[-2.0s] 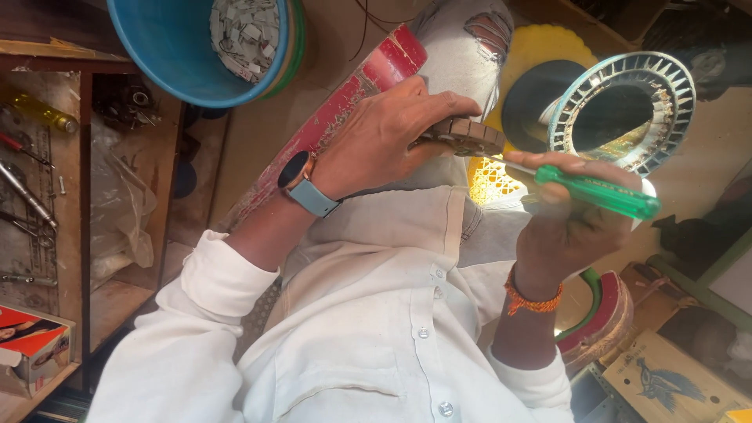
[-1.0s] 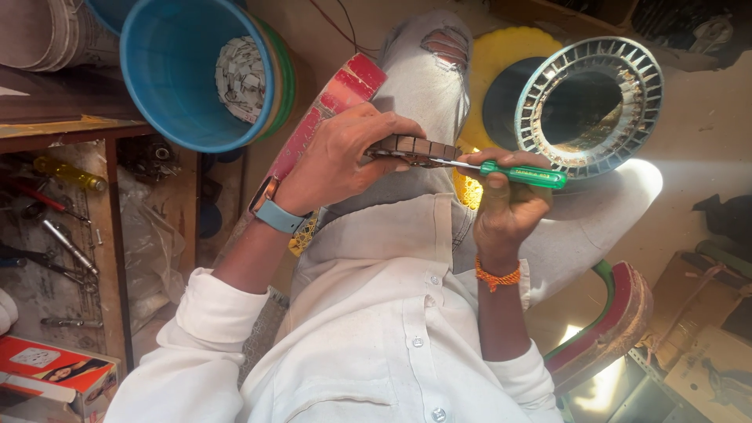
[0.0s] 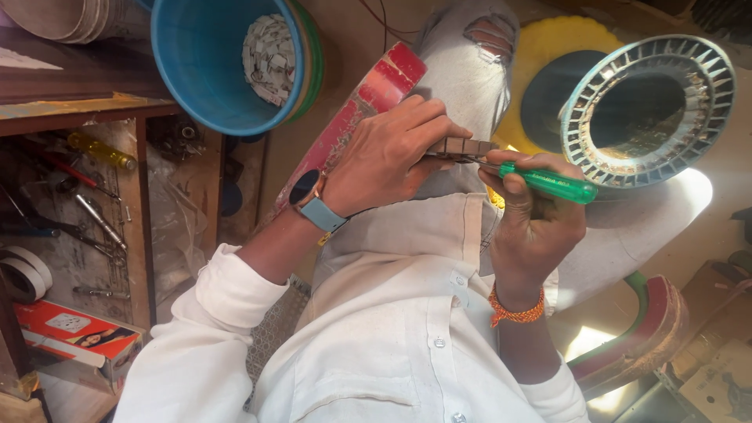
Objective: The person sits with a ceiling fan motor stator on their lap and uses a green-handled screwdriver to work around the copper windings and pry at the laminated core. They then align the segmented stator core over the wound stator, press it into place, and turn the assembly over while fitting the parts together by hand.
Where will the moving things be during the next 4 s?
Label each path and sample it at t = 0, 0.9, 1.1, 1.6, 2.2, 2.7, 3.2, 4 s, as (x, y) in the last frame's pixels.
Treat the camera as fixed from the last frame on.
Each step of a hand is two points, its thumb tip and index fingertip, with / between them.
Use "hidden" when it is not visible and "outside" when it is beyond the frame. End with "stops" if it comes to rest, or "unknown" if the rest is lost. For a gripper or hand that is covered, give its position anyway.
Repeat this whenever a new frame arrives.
green-handled screwdriver: (526, 179) (560, 194) (537, 202) (512, 207) (494, 215) (551, 232) outside hidden
round fan stator with copper windings: (456, 150) (455, 153) (452, 155) (457, 153) (453, 147) (453, 148) (456, 124) (462, 100)
left hand: (449, 164)/(463, 134) (449, 164)/(459, 144) (442, 169)/(455, 143) (443, 171)/(463, 140) (440, 166)/(460, 132) (439, 166)/(458, 133) (444, 138)/(459, 89) (448, 115)/(447, 95)
right hand: (508, 171)/(524, 160) (553, 192)/(567, 176) (530, 202)/(557, 187) (502, 204)/(526, 196) (478, 203)/(505, 201) (527, 209)/(542, 195) outside (479, 127)/(488, 102)

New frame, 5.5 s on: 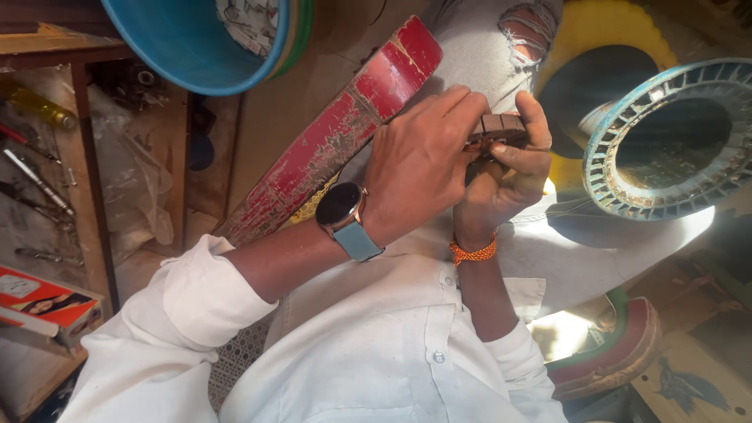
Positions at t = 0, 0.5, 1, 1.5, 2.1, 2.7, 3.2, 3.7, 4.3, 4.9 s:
round fan stator with copper windings: (493, 130) (475, 146) (465, 154) (460, 160) (429, 152) (432, 132) (441, 124) (457, 119) (442, 155) (435, 154)
left hand: (468, 146)/(474, 122) (446, 162)/(448, 138) (438, 168)/(442, 147) (438, 172)/(457, 149) (422, 153)/(428, 139) (441, 131)/(449, 100) (461, 116)/(468, 84) (426, 135)/(442, 106) (435, 162)/(444, 140) (433, 164)/(441, 139)
right hand: (491, 130)/(507, 137) (476, 156)/(487, 156) (471, 159)/(473, 165) (470, 163)/(468, 171) (457, 153)/(455, 157) unknown

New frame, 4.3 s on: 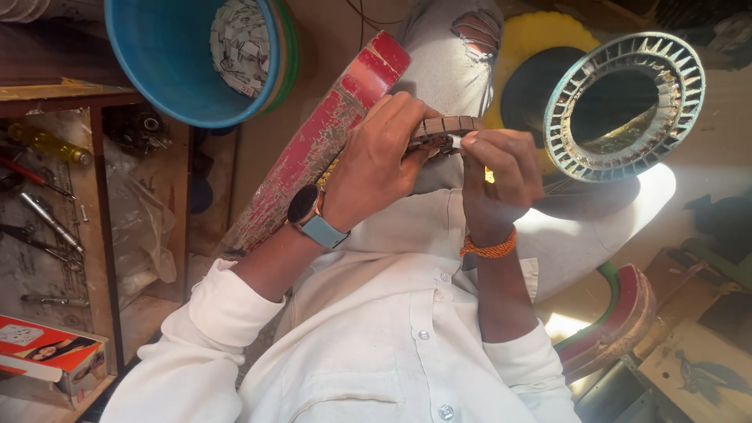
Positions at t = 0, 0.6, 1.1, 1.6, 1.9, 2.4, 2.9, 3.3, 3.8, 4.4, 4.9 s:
round fan stator with copper windings: (439, 132) (433, 131) (440, 136) (436, 152) (443, 144) (450, 138) (445, 143) (441, 163) (439, 193) (432, 195) (432, 185)
small white insulation paper piece: (456, 141) (450, 142) (445, 147) (439, 162) (443, 154) (452, 150) (450, 154) (444, 171) hidden hidden hidden
left hand: (434, 140)/(440, 116) (432, 142)/(437, 115) (431, 144)/(439, 121) (417, 172)/(425, 143) (429, 163)/(431, 136) (435, 157)/(439, 135) (440, 159)/(447, 127) (434, 177)/(456, 145) (416, 221)/(445, 181) (425, 214)/(435, 175) (426, 213)/(427, 182)
right hand: (463, 130)/(471, 130) (459, 141)/(456, 139) (450, 148)/(463, 146) (448, 165)/(452, 166) (453, 164)/(450, 155) (456, 157)/(453, 147) (465, 161)/(456, 149) (443, 172)/(451, 176) (435, 205)/(454, 165) (439, 203)/(450, 168) (443, 205)/(465, 163)

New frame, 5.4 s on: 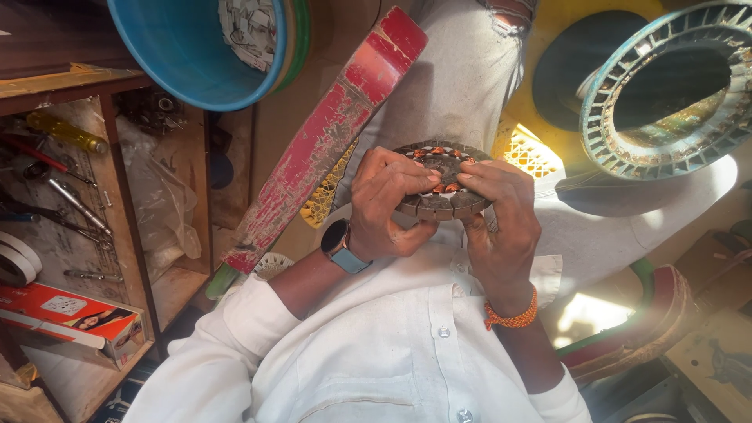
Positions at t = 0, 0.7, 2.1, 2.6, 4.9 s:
round fan stator with copper windings: (442, 181) (446, 162) (443, 140) (436, 143) (425, 167)
left hand: (430, 209)/(432, 182) (423, 190)/(435, 156) (436, 162)/(440, 126) (432, 155)/(434, 129) (431, 163)/(426, 123)
right hand: (452, 201)/(464, 175) (468, 186)/(506, 140) (462, 173)/(476, 154) (458, 150)/(441, 138) (737, 121)/outside

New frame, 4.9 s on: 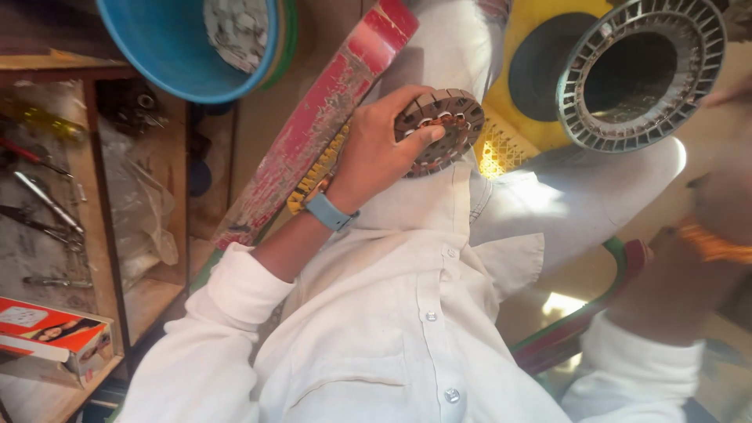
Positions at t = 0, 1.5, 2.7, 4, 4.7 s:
small white insulation paper piece: hidden (480, 207) (470, 205) (481, 194) (501, 124)
left hand: (443, 126)/(437, 92) (477, 210)/(471, 206) (461, 207)/(462, 201) (476, 195)/(487, 181) (441, 157)/(419, 92)
right hand: (708, 52)/(740, 30) (483, 213)/(492, 201) (467, 214)/(478, 195) (479, 197)/(486, 192) (504, 113)/(518, 114)

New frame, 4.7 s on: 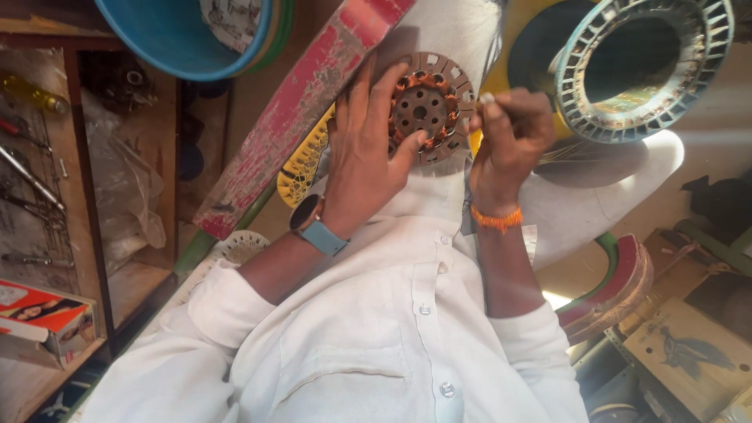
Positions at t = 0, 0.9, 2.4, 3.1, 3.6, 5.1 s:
round fan stator with copper windings: (421, 110) (443, 105) (432, 95) (445, 93) (430, 98) (428, 94)
small white insulation paper piece: (485, 100) (474, 90) (452, 87) (471, 84) (447, 87) hidden
left hand: (422, 135)/(399, 62) (428, 124)/(439, 73) (420, 114)/(429, 64) (431, 117)/(444, 64) (422, 114)/(432, 61) (420, 113)/(425, 59)
right hand: (489, 88)/(503, 89) (475, 95)/(486, 96) (460, 99)/(458, 90) (474, 89)/(482, 85) (465, 90)/(456, 81) (455, 90)/(448, 86)

